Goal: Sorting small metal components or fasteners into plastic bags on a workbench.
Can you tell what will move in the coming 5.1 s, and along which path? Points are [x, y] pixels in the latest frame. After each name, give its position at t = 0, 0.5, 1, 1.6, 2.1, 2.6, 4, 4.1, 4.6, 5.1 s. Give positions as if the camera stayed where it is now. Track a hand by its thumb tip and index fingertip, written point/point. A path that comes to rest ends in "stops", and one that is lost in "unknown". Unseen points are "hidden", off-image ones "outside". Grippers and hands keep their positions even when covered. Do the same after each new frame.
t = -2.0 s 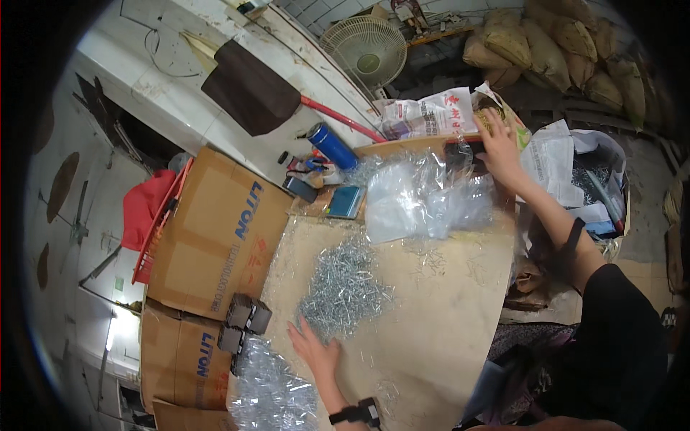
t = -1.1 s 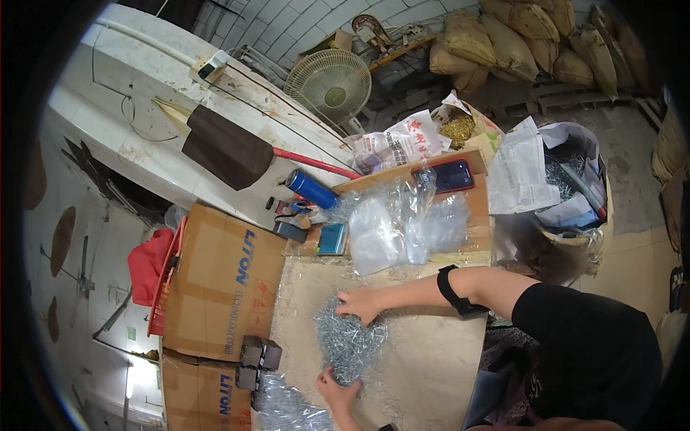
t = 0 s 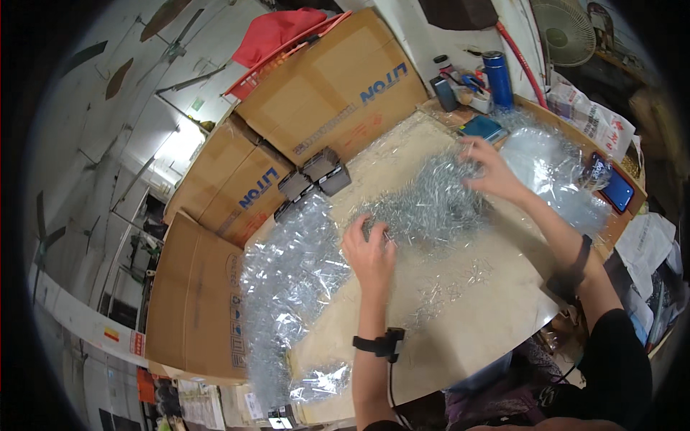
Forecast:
tangled clump of metal pins: [431, 201] [430, 181] [430, 160] [406, 148] stops
small clear plastic bag: hidden hidden hidden hidden hidden hidden hidden hidden [597, 216] [502, 385]
left hand: [395, 242]/[391, 231] [392, 237]/[386, 226] [381, 229]/[377, 217] [435, 228]/[433, 209] [394, 198]/[392, 190] [395, 214]/[389, 194] [466, 318]/[446, 301] [466, 324]/[448, 308] [448, 352]/[430, 338] [485, 382]/[484, 376]
right hand: [467, 189]/[462, 164] [471, 172]/[468, 151] [469, 161]/[461, 143] [472, 212]/[455, 193] [456, 153]/[454, 146] [466, 176]/[459, 158] [513, 277]/[509, 263] [549, 252]/[549, 242] [586, 231]/[585, 226] [503, 375]/[502, 371]

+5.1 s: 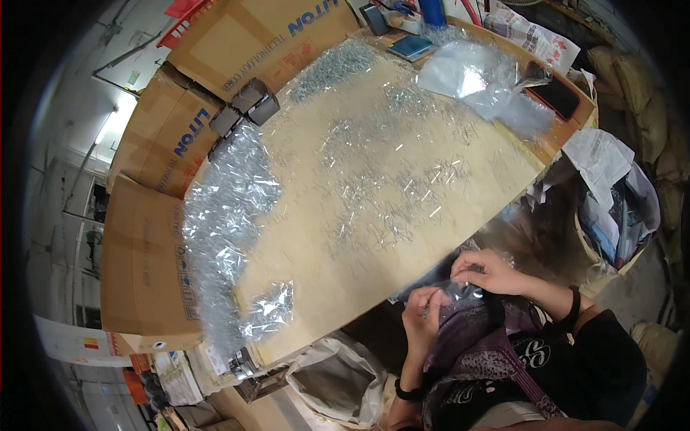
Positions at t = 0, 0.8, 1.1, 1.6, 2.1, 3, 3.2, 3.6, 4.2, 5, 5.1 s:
small clear plastic bag: [458, 293] [455, 309] [459, 313] [461, 311] [460, 321] [462, 315] [466, 311] [465, 315] [362, 308] [286, 297] [285, 294]
left hand: [438, 291]/[436, 285] [443, 313]/[441, 312] [453, 312]/[449, 308] [453, 312]/[449, 307] [457, 321]/[452, 317] [455, 317]/[453, 314] [458, 318]/[455, 314] [454, 318]/[454, 314] [353, 315]/[352, 314] [298, 303]/[287, 304] [346, 298]/[335, 296]
right hand: [457, 280]/[454, 276] [462, 295]/[465, 285] [410, 251]/[407, 226] [435, 232]/[413, 226] [433, 305]/[420, 285] [441, 289]/[423, 280] [471, 287]/[459, 277] [469, 314]/[460, 302] [408, 259]/[392, 236] [524, 128]/[525, 122] [533, 127]/[531, 119]

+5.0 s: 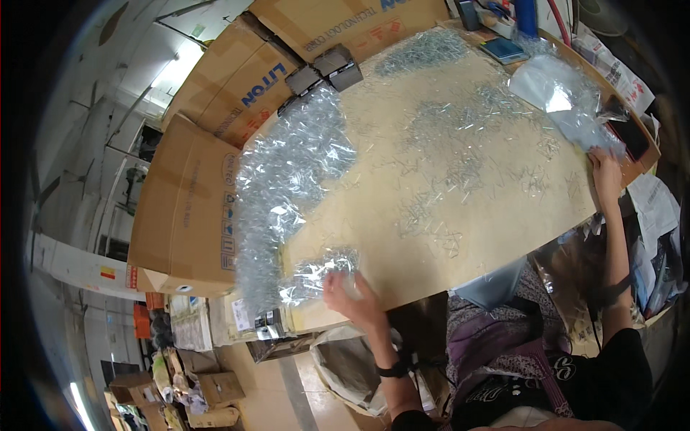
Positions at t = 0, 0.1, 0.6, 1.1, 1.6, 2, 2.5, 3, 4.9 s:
small clear plastic bag: [602, 144] [608, 146] [496, 279] [497, 291] [509, 320] [502, 316] [505, 321] stops
left hand: [350, 275]/[339, 273] [403, 279]/[394, 275] [484, 294]/[470, 271] [488, 300]/[472, 283] [490, 310]/[491, 305] [488, 324]/[483, 325] [495, 323]/[495, 316] [492, 321]/[492, 315] [491, 326]/[491, 321]
right hand: [596, 157]/[597, 151] [606, 159]/[606, 150] [501, 282]/[498, 277] [501, 304]/[501, 296] [508, 307]/[507, 305] [512, 315]/[518, 309] [469, 228]/[467, 197] [514, 227]/[484, 210] [506, 295]/[489, 288]

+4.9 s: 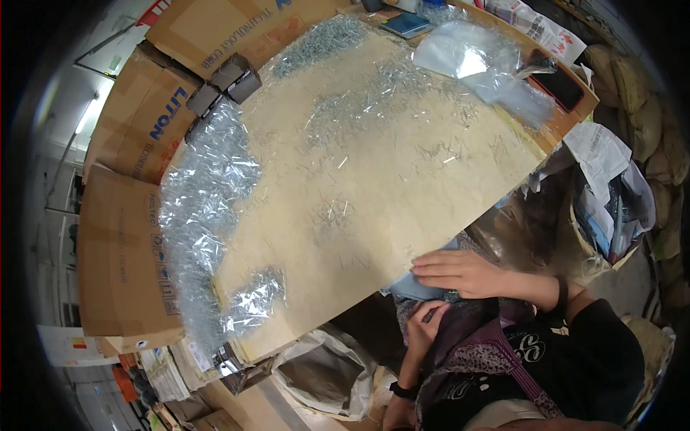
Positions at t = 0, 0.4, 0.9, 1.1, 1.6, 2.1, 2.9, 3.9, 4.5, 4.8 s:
small clear plastic bag: [453, 304] [456, 295] [451, 298] [453, 299] [457, 295] [459, 310] [270, 280] stops
small clear plastic bag: hidden hidden hidden hidden hidden hidden hidden [442, 282] [447, 298] [444, 296]
left hand: [443, 308]/[442, 303] [443, 306]/[444, 302] [443, 308]/[443, 304] [443, 307]/[443, 302] [446, 305]/[443, 301] [453, 316]/[450, 312] [277, 286]/[255, 285] [447, 282]/[434, 264] [438, 308]/[433, 311] [428, 305]/[432, 301]
right hand: [447, 279]/[425, 276] [476, 264]/[469, 261] [446, 286]/[443, 272] [382, 290]/[365, 267] [464, 281]/[456, 274] [466, 305]/[460, 303] [393, 169]/[379, 152] [461, 275]/[456, 273] [460, 298]/[467, 290] [456, 270]/[459, 257]

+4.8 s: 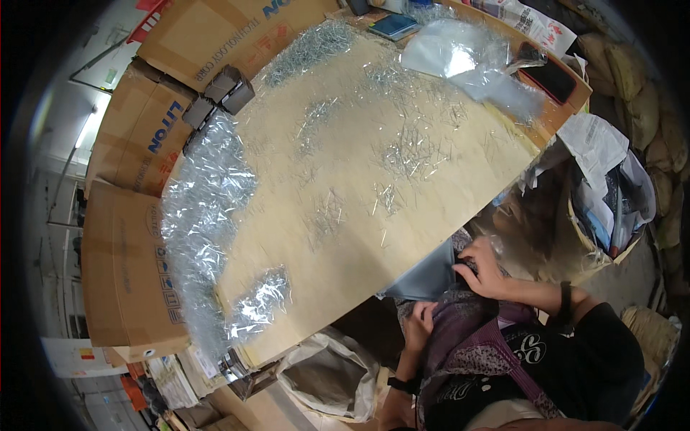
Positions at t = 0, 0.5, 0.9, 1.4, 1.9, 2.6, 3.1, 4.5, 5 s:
small clear plastic bag: [444, 297] [455, 301] [452, 301] [456, 299] [453, 298] [451, 300] [456, 298] [458, 309] [278, 282]
left hand: [429, 307]/[432, 303] [441, 302]/[444, 296] [441, 304]/[441, 299] [442, 308]/[442, 303] [443, 307]/[444, 303] [442, 309]/[444, 304] [446, 308]/[447, 303] [448, 317]/[449, 312] [277, 295]/[277, 285]
right hand: [453, 272]/[456, 259] [415, 224]/[400, 207] [402, 271]/[380, 239] [427, 274]/[406, 247] [447, 279]/[420, 267] [457, 291]/[448, 284] [407, 260]/[385, 252] [465, 310]/[456, 306] [313, 180]/[302, 157]

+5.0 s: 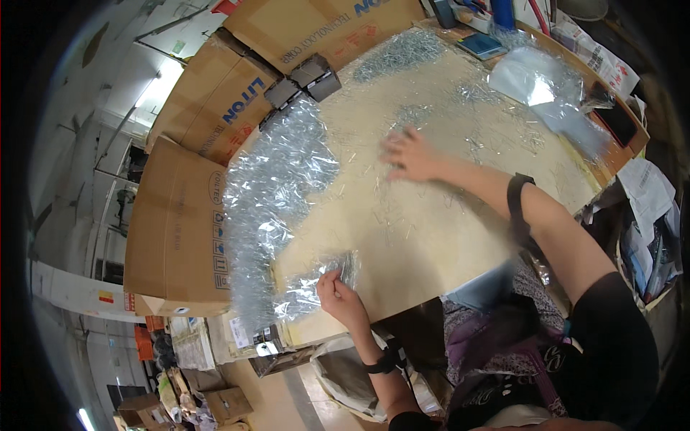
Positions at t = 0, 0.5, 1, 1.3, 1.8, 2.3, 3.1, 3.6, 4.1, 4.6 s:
small clear plastic bag: hidden hidden hidden [591, 138] [499, 294] [503, 329] [492, 313] [495, 316] stops
left hand: [336, 281]/[338, 273] [357, 281]/[345, 273] [453, 254]/[448, 235] [457, 260]/[448, 240] [501, 301]/[495, 280] [488, 313]/[482, 308] [480, 320]/[478, 319] [488, 320]/[488, 314] stops
right hand: [389, 179]/[381, 155] [469, 181]/[454, 171] [534, 165]/[532, 153] [581, 153]/[580, 145] [509, 295]/[504, 292] [503, 312]/[500, 313] [500, 306]/[507, 301] [460, 202]/[458, 169] [488, 213]/[462, 202] [449, 286]/[440, 266]

